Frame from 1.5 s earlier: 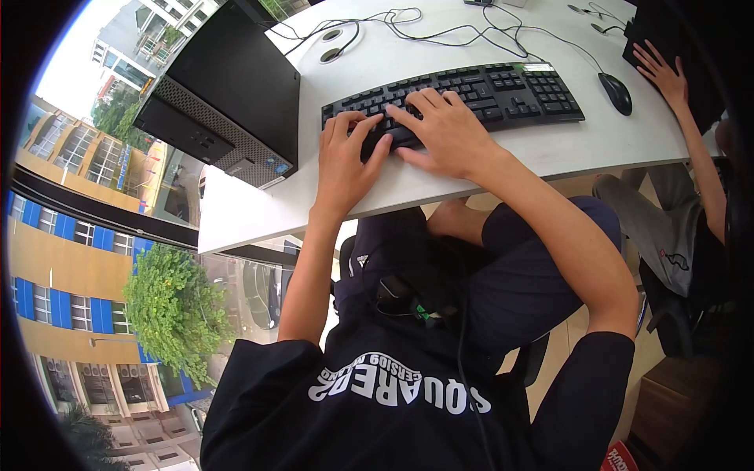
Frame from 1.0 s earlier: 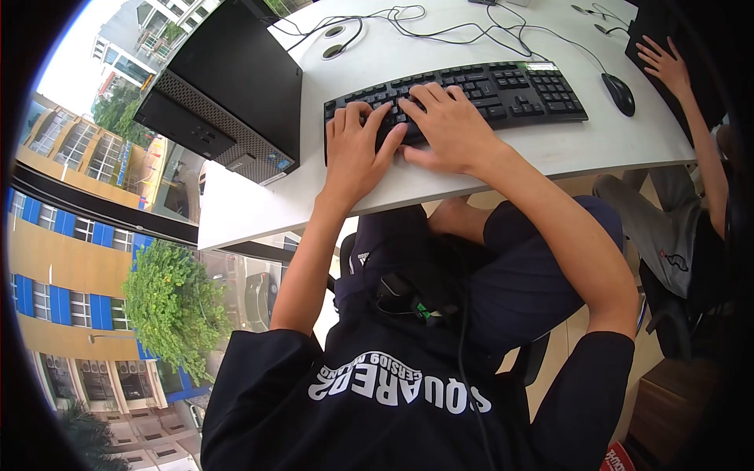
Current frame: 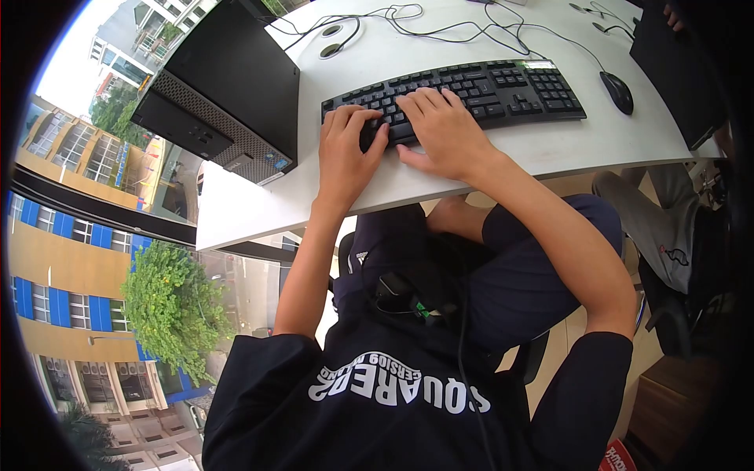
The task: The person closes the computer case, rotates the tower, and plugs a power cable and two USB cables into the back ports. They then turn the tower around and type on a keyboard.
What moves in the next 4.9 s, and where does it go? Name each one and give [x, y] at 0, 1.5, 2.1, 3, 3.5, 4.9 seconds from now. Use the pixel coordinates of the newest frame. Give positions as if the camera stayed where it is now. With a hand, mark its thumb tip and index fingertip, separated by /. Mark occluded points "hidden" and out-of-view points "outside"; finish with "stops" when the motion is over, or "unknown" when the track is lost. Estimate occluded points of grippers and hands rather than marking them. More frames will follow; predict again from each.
left hand: [382, 126]/[377, 116] [391, 129]/[387, 102] [385, 128]/[375, 111] [381, 127]/[376, 119] [380, 128]/[376, 126] [383, 129]/[382, 109]

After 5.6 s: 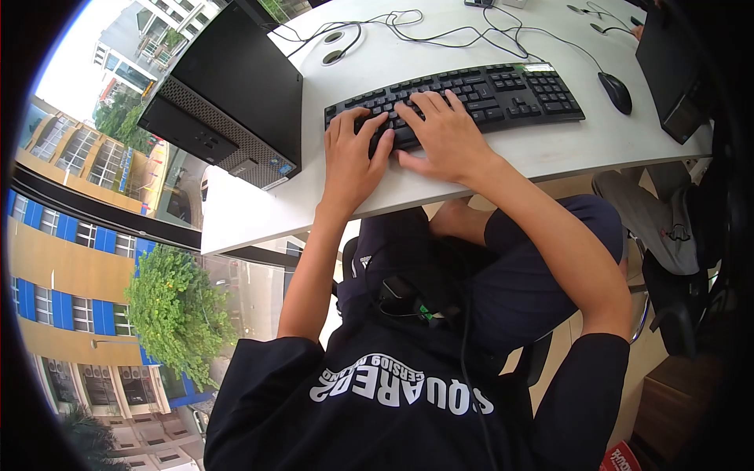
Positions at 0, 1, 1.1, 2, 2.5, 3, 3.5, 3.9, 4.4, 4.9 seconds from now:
left hand: [386, 134]/[382, 114] [384, 137]/[376, 127] [385, 136]/[377, 128] [385, 136]/[382, 122] [385, 136]/[380, 115] [383, 133]/[375, 114] [383, 135]/[374, 126] [383, 136]/[374, 127] [382, 136]/[374, 129] [387, 138]/[377, 119]
right hand: [405, 152]/[403, 107] [402, 153]/[405, 122] [407, 154]/[407, 127] [403, 148]/[400, 107] [399, 152]/[400, 111] [401, 152]/[399, 116] [398, 155]/[405, 131] [395, 153]/[396, 116] [402, 155]/[399, 115] [396, 154]/[392, 125]

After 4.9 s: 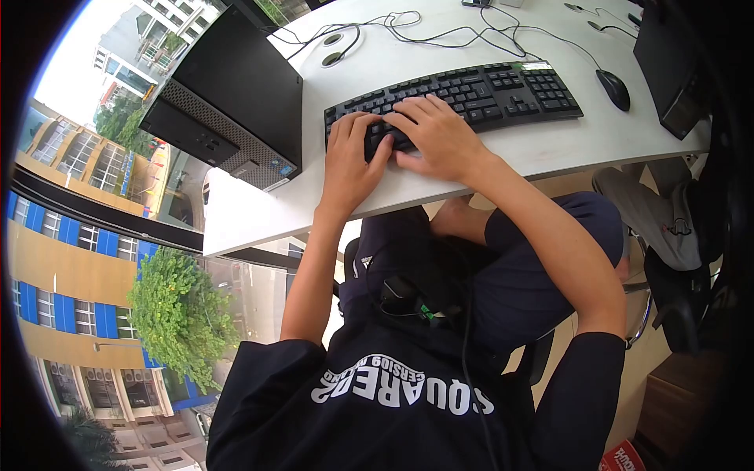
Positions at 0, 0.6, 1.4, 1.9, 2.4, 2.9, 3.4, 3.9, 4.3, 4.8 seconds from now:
right hand: [396, 153]/[392, 125] [399, 153]/[393, 120] [399, 152]/[397, 117] [396, 147]/[412, 97] [402, 147]/[420, 108] stops

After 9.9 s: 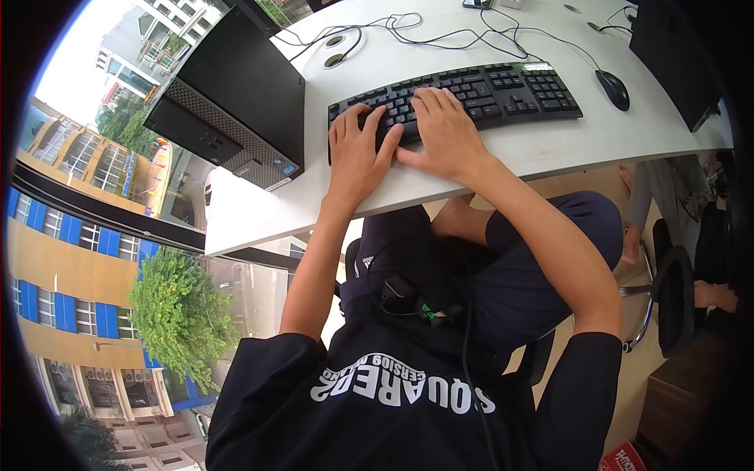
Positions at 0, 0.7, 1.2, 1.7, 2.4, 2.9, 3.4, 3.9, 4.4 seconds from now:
left hand: [398, 132]/[383, 108] [387, 129]/[376, 111] [388, 131]/[378, 119] [390, 130]/[384, 109] [392, 132]/[379, 119] [395, 130]/[386, 107] [387, 132]/[378, 120] [385, 132]/[381, 124] [383, 133]/[379, 126]
right hand: [402, 146]/[415, 101] [398, 148]/[418, 105] [400, 147]/[421, 107] [400, 147]/[415, 105] [400, 146]/[418, 108] [401, 147]/[407, 102] [400, 145]/[408, 109] [402, 148]/[406, 115] [402, 150]/[404, 115]

